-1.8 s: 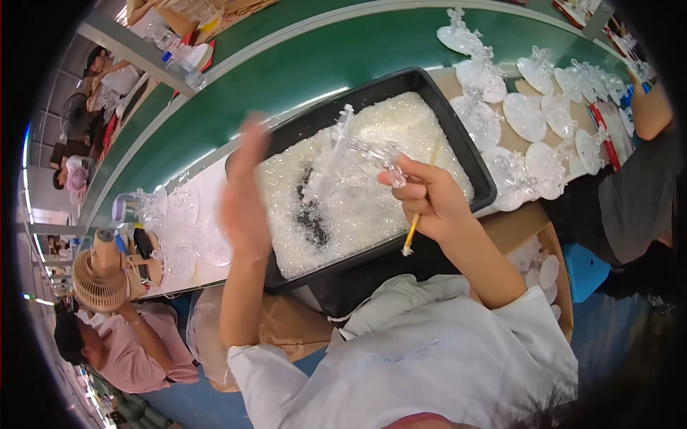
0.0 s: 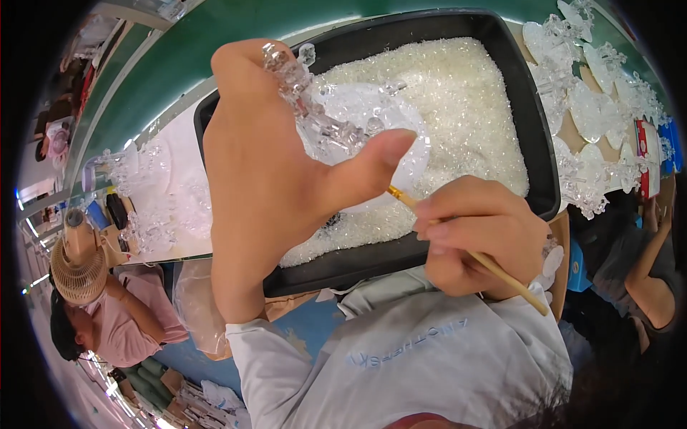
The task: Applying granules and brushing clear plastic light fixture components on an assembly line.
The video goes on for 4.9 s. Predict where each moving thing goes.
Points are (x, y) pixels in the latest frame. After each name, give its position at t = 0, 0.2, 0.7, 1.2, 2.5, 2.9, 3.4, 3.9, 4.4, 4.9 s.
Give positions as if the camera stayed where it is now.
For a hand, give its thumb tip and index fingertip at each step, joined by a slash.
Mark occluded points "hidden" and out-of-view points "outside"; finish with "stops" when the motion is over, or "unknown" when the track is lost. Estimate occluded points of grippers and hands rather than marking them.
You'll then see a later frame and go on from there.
small wooden paintbrush with gold ferrule: (466, 249) (466, 259) (477, 256) (477, 263) (469, 265) (486, 258) (485, 255) (473, 252) (481, 242) (471, 248)
clear plastic figurine on round base: (356, 131) (363, 128) (367, 128) (382, 141) (375, 140) (370, 147) (374, 137) (374, 139) (373, 158) (384, 161)
left hand: (400, 133)/(290, 74) (402, 146)/(291, 77) (390, 220)/(240, 130) (374, 274)/(299, 257) (416, 289)/(371, 250) (389, 292)/(346, 242) (385, 303)/(369, 249) (391, 304)/(354, 249) (360, 283)/(329, 253) (364, 295)/(328, 255)
right hand: (432, 231)/(436, 224) (426, 236)/(431, 226) (451, 249)/(468, 246) (451, 268)/(465, 256) (442, 276)/(453, 254) (457, 280)/(469, 261) (438, 246)/(455, 226) (443, 237)/(452, 232) (447, 229)/(459, 222) (441, 235)/(453, 227)

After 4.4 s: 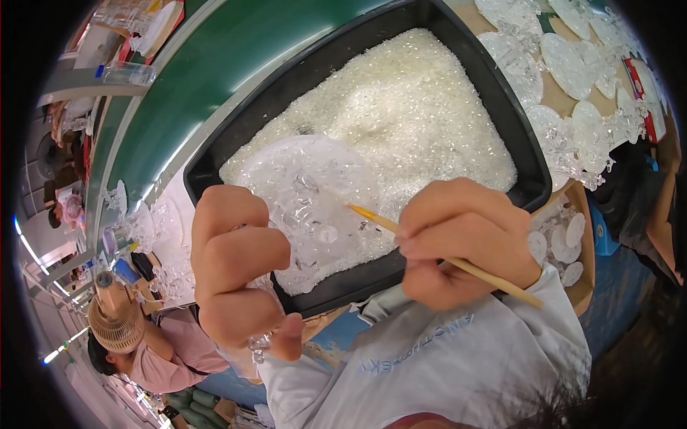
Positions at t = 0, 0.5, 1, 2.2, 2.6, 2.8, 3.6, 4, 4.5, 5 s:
small wooden paintbrush with gold ferrule: (444, 255) (429, 265) (425, 266) (425, 245) (474, 244) (487, 238) (465, 258) (498, 258) (442, 256) (437, 264)
clear plastic figurine on round base: (305, 209) (310, 212) (318, 222) (295, 243) (312, 212) (338, 235) (359, 254) (321, 210) (316, 209) (313, 209)
left hand: (318, 315)/(274, 300) (316, 326)/(273, 302) (313, 320)/(283, 282) (289, 318)/(241, 258) (310, 322)/(289, 317) (353, 337)/(347, 338) (378, 352)/(378, 338) (268, 285)/(245, 301) (265, 282)/(242, 292) (270, 293)/(245, 285)
right hand: (412, 246)/(411, 243) (401, 255)/(401, 251) (390, 249)/(391, 252) (408, 234)/(396, 240) (444, 245)/(456, 254) (473, 256)/(493, 252) (438, 275)/(458, 266) (483, 275)/(502, 272) (424, 265)/(436, 255) (407, 278)/(425, 260)

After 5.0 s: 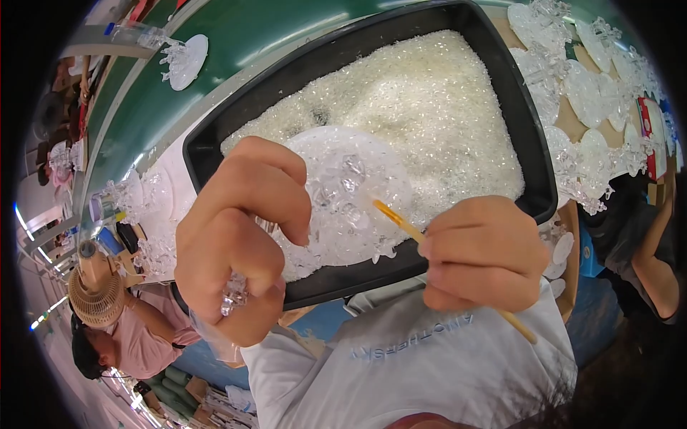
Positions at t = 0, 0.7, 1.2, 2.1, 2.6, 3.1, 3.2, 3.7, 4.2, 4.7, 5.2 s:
small wooden paintbrush with gold ferrule: (453, 267) (458, 273) (452, 269) (506, 261) (467, 266) (497, 274) (520, 275) (509, 286) hidden outside outside
clear plastic figurine on round base: (336, 197) (336, 196) (338, 198) (351, 229) (355, 221) (348, 219) (353, 227) (327, 277) (192, 3) (199, 8) (199, 8)
clear plastic figurine on round base: (186, 61) (186, 61) (186, 61) (186, 61) (186, 61) (186, 61) (186, 61) (186, 61) (186, 61) outside (452, 22)
left hand: (277, 283)/(255, 275) (272, 277)/(250, 274) (281, 282)/(256, 278) (284, 304)/(268, 314) (293, 298)/(270, 314) (294, 297)/(276, 308) (286, 316)/(266, 321) (274, 365)/(267, 367) outside (243, 6)/outside (371, 131)/(356, 75)
right hand: (421, 278)/(441, 262) (423, 280)/(441, 266) (417, 271)/(434, 263) (510, 269)/(524, 263) (433, 249)/(441, 264) (471, 287)/(491, 293) (499, 295)/(520, 295) (503, 308)/(513, 304) unknown

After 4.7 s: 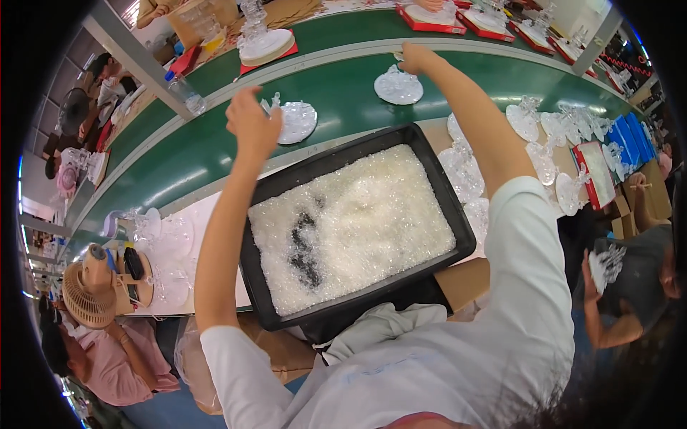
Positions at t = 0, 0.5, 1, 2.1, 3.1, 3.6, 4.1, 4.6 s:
small wooden paintbrush with gold ferrule: (401, 56) (412, 104) (425, 193) hidden (407, 231) (411, 230) (377, 181) (420, 249)
clear plastic figurine on round base: (398, 85) (398, 141) (385, 198) (372, 217) (324, 202) (321, 207) (356, 188) (338, 221)
left hand: (277, 111)/(265, 90) (351, 212)/(344, 175) (360, 228)/(352, 174) (354, 256)/(351, 232) (283, 223)/(287, 191) (277, 224)/(288, 198) (360, 215)/(375, 135) (330, 186)/(325, 169)
right hand: (404, 59)/(407, 53) (422, 105)/(410, 95) (425, 199)/(415, 172) (378, 216)/(369, 196) (383, 219)/(373, 194) (376, 221)/(370, 182) (366, 201)/(373, 127) (457, 233)/(413, 212)

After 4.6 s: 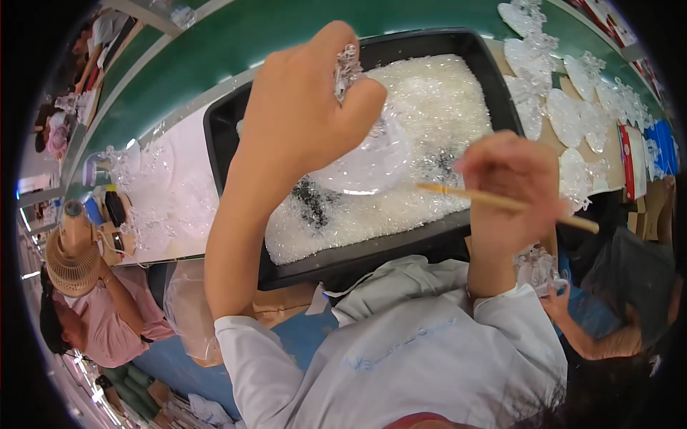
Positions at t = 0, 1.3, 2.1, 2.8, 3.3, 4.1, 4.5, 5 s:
small wooden paintbrush with gold ferrule: (506, 204) (488, 207) (456, 228) (437, 227) (501, 194) (490, 208) (463, 212) (458, 194)
clear plastic figurine on round base: (360, 142) (365, 104) (365, 105) (371, 103) (377, 122) (372, 135) (377, 133) (379, 134)
left hand: (361, 86)/(354, 61) (342, 105)/(316, 64) (342, 223)/(340, 136) (368, 203)/(354, 124) (357, 210)/(367, 143) (319, 212)/(357, 162) (337, 211)/(364, 153) (333, 208)/(357, 144)
right hand: (562, 193)/(503, 143) (501, 241)/(479, 214) (425, 236)/(441, 220) (423, 234)/(436, 223) (487, 201)/(500, 193) (460, 209)/(470, 199) (433, 207)/(444, 195) (435, 191)/(443, 186)

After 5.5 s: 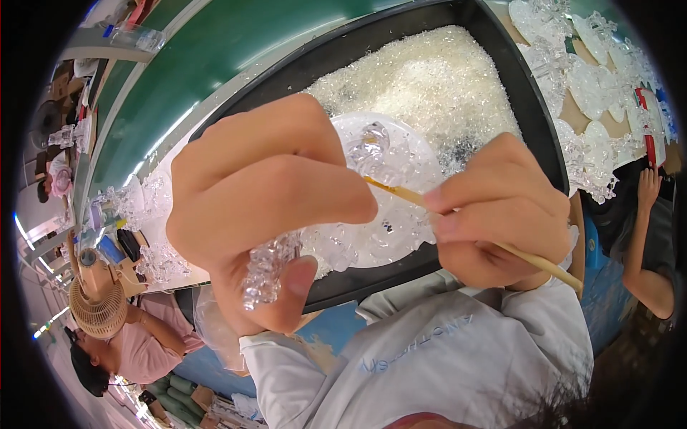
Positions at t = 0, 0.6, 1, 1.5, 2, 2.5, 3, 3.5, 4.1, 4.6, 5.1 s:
small wooden paintbrush with gold ferrule: (473, 227) (548, 213) (539, 223) (538, 217) (527, 234) (518, 249) (515, 243) (579, 170) (561, 171) (546, 198) (508, 247)
clear plastic figurine on round base: (365, 193) (365, 205) (357, 220) (355, 232) (362, 252) (369, 279) (371, 274) (240, 6) (241, 15) stops
clear plastic figurine on round base: hidden hidden hidden hidden hidden hidden hidden (173, 268) (173, 268) (179, 199) (360, 170)
left hand: (334, 270)/(359, 198) (318, 332)/(339, 247) (288, 392)/(330, 309) (329, 394)/(347, 323) (348, 331)/(369, 335) (363, 350)/(383, 360) (390, 342)/(396, 332) outside (166, 243)/(157, 254) (117, 232)/(119, 222) (299, 147)/(277, 141)
right hand: (446, 216)/(445, 222) (540, 224)/(553, 225) (515, 235)/(520, 229) (523, 225)/(527, 228) (500, 238)/(508, 245) (486, 252)/(495, 260) (489, 246)/(503, 246) (580, 172)/(585, 171) (565, 174)/(570, 171) (545, 204)/(550, 188) (481, 243)/(499, 242)

